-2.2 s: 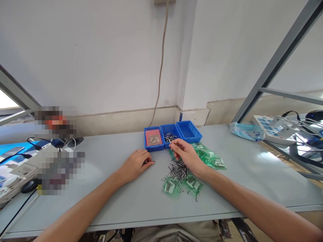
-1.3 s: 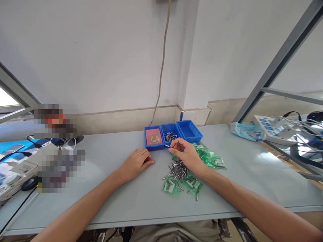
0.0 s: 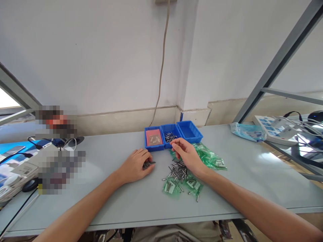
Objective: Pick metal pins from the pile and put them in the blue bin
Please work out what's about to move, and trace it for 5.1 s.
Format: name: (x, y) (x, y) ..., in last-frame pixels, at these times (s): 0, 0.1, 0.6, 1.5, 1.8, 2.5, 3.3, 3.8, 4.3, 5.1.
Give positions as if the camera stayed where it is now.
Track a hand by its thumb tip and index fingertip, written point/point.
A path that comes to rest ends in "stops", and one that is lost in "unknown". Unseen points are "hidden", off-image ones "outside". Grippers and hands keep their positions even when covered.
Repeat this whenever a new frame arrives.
silver metal pin: (171, 143) (171, 142) (169, 144) (157, 164) (158, 164) (157, 161) (157, 163) (157, 162) (157, 160) (164, 155)
right hand: (173, 143)/(171, 145) (172, 144)/(171, 146) (172, 146)/(170, 147) (162, 172)/(156, 169) (162, 169)/(157, 168) (164, 167)/(158, 165) (163, 169)/(156, 167) (163, 168)/(158, 168) (165, 163)/(161, 163) (170, 153)/(167, 155)

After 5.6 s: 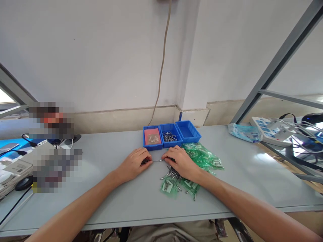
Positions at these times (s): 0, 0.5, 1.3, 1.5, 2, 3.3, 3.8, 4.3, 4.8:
silver metal pin: (160, 161) (160, 160) (160, 159) (160, 160) (160, 160) (168, 145) (170, 143) (170, 144) (169, 146)
right hand: (166, 158)/(162, 160) (166, 157)/(162, 160) (166, 157)/(162, 159) (165, 157)/(162, 160) (166, 157)/(162, 160) (169, 147)/(171, 148) (171, 144)/(171, 147) (169, 145)/(172, 146) (169, 146)/(173, 148)

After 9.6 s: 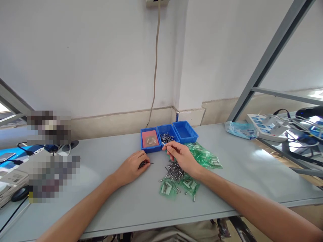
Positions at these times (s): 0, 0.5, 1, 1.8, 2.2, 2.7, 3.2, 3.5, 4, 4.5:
right hand: (167, 146)/(164, 150) (168, 145)/(165, 148) (166, 147)/(167, 149) (168, 146)/(166, 148) (168, 145)/(166, 148) (167, 146)/(166, 150) (169, 143)/(168, 146) stops

